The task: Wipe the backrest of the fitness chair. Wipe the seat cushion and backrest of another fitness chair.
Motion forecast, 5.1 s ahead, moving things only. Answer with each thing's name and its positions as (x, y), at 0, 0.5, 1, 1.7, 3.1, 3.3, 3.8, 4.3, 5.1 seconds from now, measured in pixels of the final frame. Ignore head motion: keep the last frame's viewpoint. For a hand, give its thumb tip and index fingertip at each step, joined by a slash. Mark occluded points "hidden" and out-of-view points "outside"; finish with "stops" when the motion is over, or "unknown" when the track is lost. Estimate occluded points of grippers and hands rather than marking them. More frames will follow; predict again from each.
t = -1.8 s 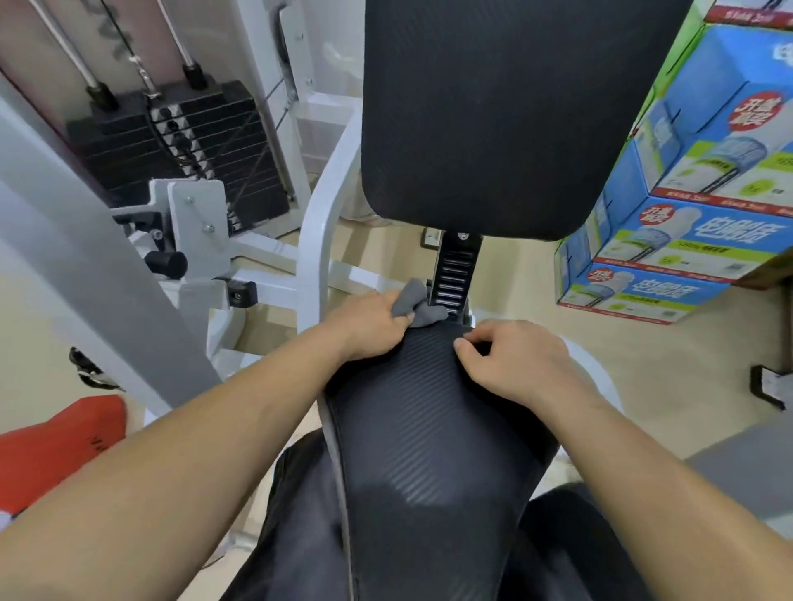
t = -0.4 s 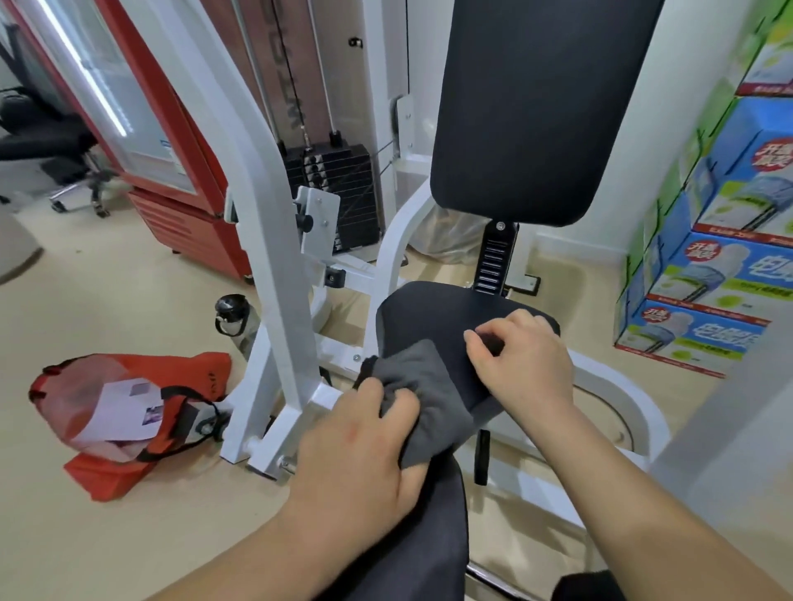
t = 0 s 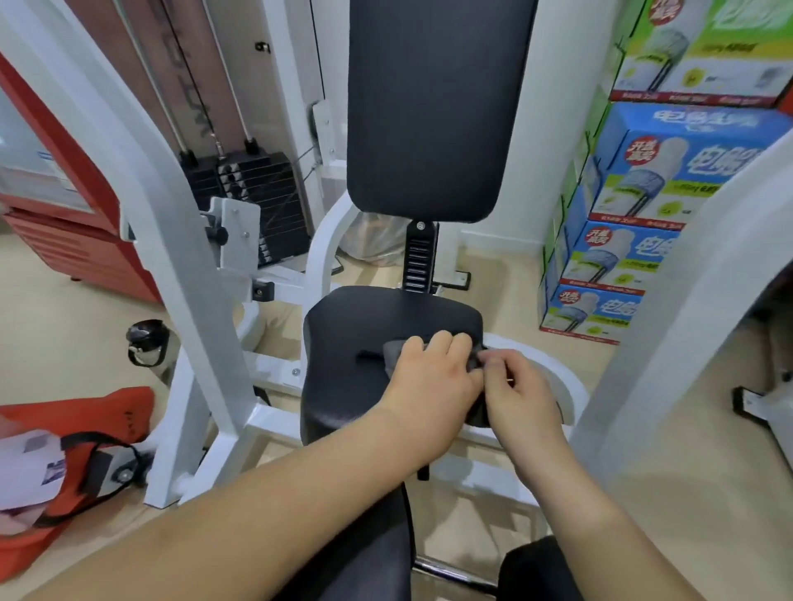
grey and green cleaning cloth: (428, 362) (473, 345) (437, 287) (381, 320) hidden hidden hidden hidden hidden
left hand: (450, 405)/(469, 376) (392, 337)/(416, 321) (403, 324)/(418, 312) (344, 282)/(367, 274) unknown
right hand: (495, 358)/(476, 358) (459, 351)/(495, 354) (433, 282)/(433, 290) (383, 312)/(403, 319) unknown

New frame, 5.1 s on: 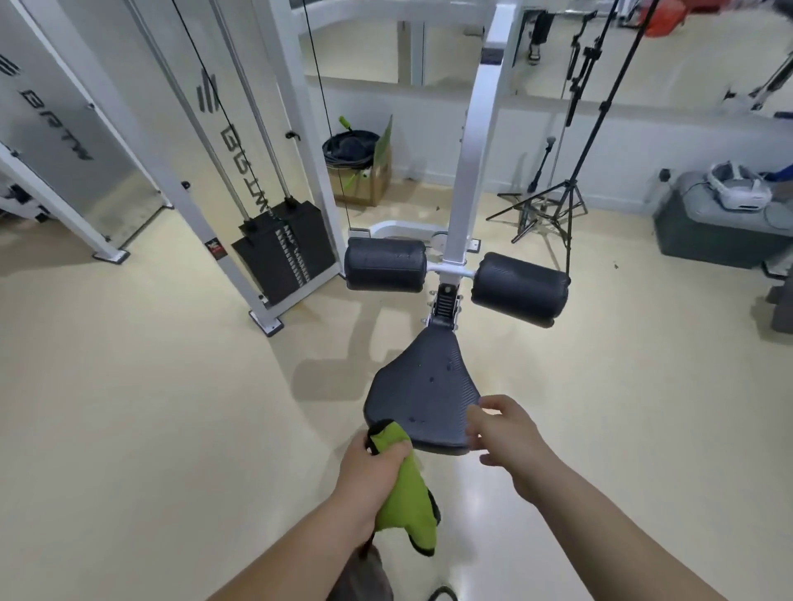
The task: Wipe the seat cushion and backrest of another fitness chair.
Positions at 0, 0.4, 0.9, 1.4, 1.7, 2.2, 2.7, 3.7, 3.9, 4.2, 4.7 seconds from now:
grey and green cleaning cloth: (404, 489) (409, 325) (418, 365) (436, 338) (431, 383) (449, 348) (449, 338) (398, 379) (413, 389) (435, 354) (421, 386)
left hand: (405, 444)/(395, 435) (415, 335)/(411, 327) (433, 392)/(433, 371) (447, 351)/(451, 337) (436, 408)/(447, 393) (459, 364)/(464, 354) (457, 351)/(462, 341) (396, 394)/(402, 377) (421, 413)/(425, 395) (440, 366)/(443, 352) (411, 406)/(429, 391)
right hand: (471, 412)/(474, 405) (462, 343)/(465, 348) (468, 360)/(468, 371) (470, 363)/(471, 378) (472, 366)/(472, 380) (477, 372)/(472, 383) (478, 367)/(474, 383) (474, 383)/(477, 391) (473, 386)/(477, 395) (474, 386)/(480, 392) (474, 364)/(475, 367)

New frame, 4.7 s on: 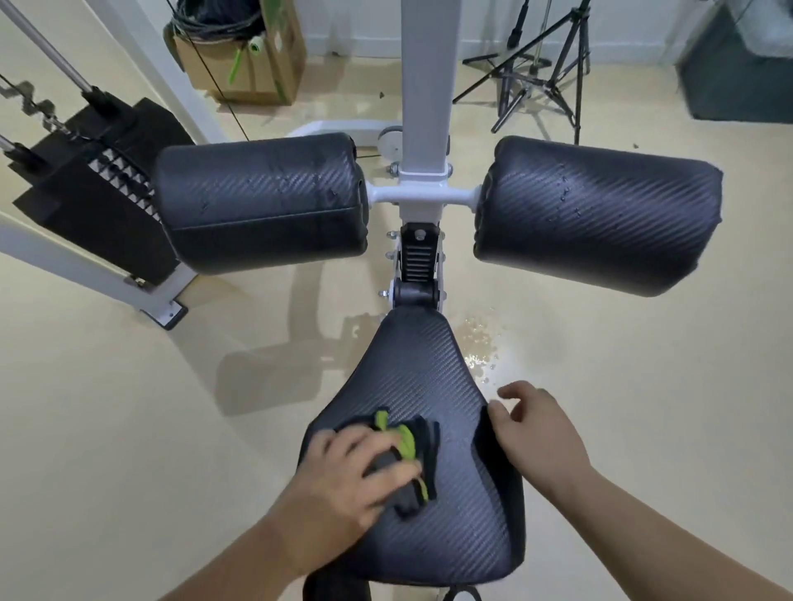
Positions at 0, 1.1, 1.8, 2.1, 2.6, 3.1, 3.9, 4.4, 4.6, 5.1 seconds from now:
grey and green cleaning cloth: (394, 456) (368, 347) (317, 541) (516, 583) (578, 540) (533, 467) (503, 403) (470, 338) (516, 424) (498, 592)
left hand: (381, 508)/(411, 467) (366, 349)/(364, 334) (343, 545)/(298, 561) (487, 564)/(475, 583) (540, 546)/(595, 491) (452, 458)/(429, 362) (444, 453)/(427, 364) (443, 451)/(426, 363) (444, 449)/(425, 361) outside/(459, 520)
right hand: (494, 395)/(494, 393) (417, 358)/(457, 351) (478, 456)/(478, 452) (536, 475)/(525, 488) (581, 484)/(531, 494) (515, 474)/(535, 459) (495, 397)/(490, 397) (461, 334)/(458, 333) (509, 414)/(507, 409) (514, 520)/(481, 522)

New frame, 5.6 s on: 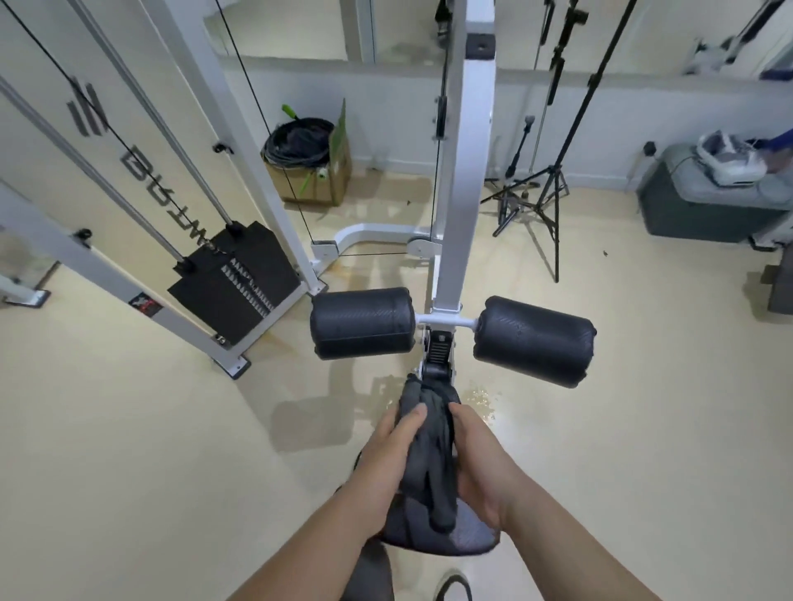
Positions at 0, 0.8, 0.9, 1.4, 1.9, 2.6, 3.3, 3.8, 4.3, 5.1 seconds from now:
grey and green cleaning cloth: (429, 446) (354, 298) (356, 296) (385, 297) (401, 293) (352, 298) (355, 292) (385, 285) (342, 292) (405, 287)
left hand: (428, 411)/(429, 407) (359, 321)/(356, 293) (361, 319)/(358, 289) (382, 312)/(392, 287) (404, 297)/(410, 277) (357, 308)/(363, 287) (362, 300)/(366, 282) (393, 286)/(392, 277) (350, 279)/(346, 276) (412, 289)/(408, 282)
right hand: (447, 403)/(412, 417) (407, 298)/(411, 298) (407, 304)/(399, 297) (415, 330)/(400, 297) (410, 330)/(395, 314) (410, 308)/(400, 317) (412, 334)/(397, 327) (411, 307)/(408, 307) (412, 327)/(404, 318) (410, 328)/(405, 324)

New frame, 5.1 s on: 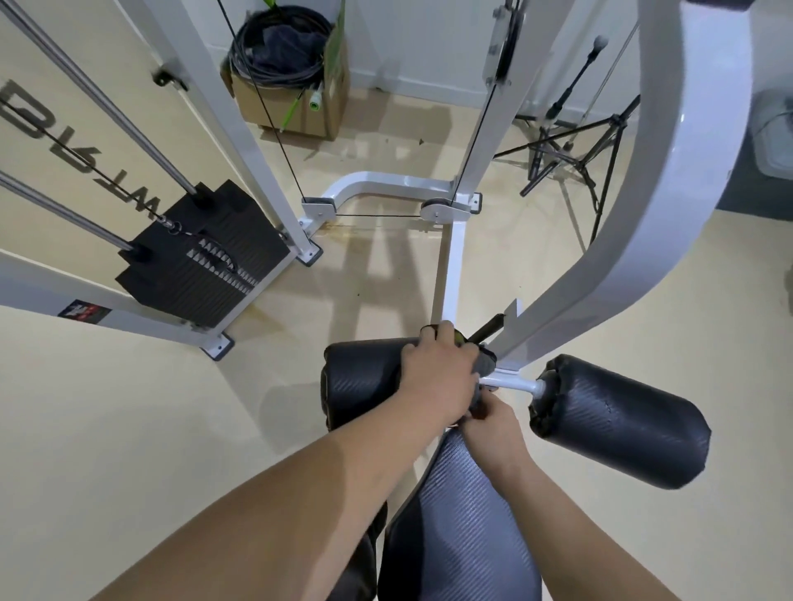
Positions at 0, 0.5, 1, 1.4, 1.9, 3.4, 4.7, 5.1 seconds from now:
grey and green cleaning cloth: (461, 357) (392, 354) (413, 348) (361, 379) (381, 373) (420, 366) (458, 368) (373, 372)
left hand: (473, 367)/(464, 346) (404, 362)/(394, 348) (425, 355)/(419, 334) (362, 380)/(361, 353) (390, 360)/(385, 335) (425, 382)/(434, 345) (459, 392)/(472, 360) (379, 368)/(375, 340)
right hand: (465, 417)/(457, 408) (468, 365)/(462, 380) (460, 380)/(463, 399) (461, 399)/(460, 413) (461, 403)/(461, 415) (481, 432)/(457, 405) (459, 424)/(459, 412) (454, 379)/(460, 384)

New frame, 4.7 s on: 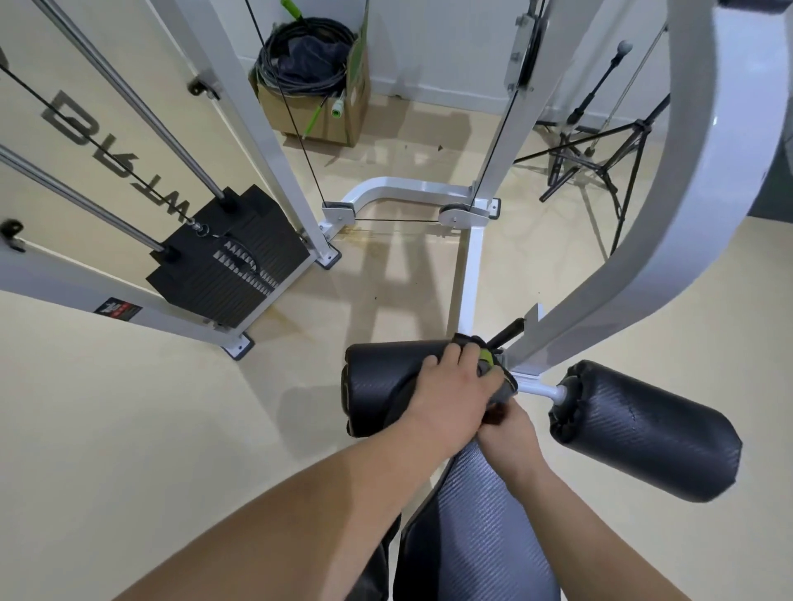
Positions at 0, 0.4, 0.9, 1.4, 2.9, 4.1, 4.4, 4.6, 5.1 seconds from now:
grey and green cleaning cloth: (477, 372) (393, 373) (421, 354) (596, 468) (635, 415) (671, 433) (706, 433) (718, 450) (625, 448)
left hand: (478, 395)/(492, 364) (399, 369)/(395, 342) (429, 362)/(426, 340) (606, 450)/(596, 434) (630, 433)/(638, 393) (666, 439)/(678, 407) (708, 451)/(712, 420) (710, 467)/(724, 436) (630, 454)/(624, 428)
right hand: (478, 428)/(477, 416) (473, 383)/(479, 388) (480, 406)/(475, 409) (660, 457)/(647, 467) (736, 446)/(711, 430) (721, 464)/(715, 434) (720, 471)/(703, 446) (723, 474)/(711, 457) (736, 462)/(738, 442)

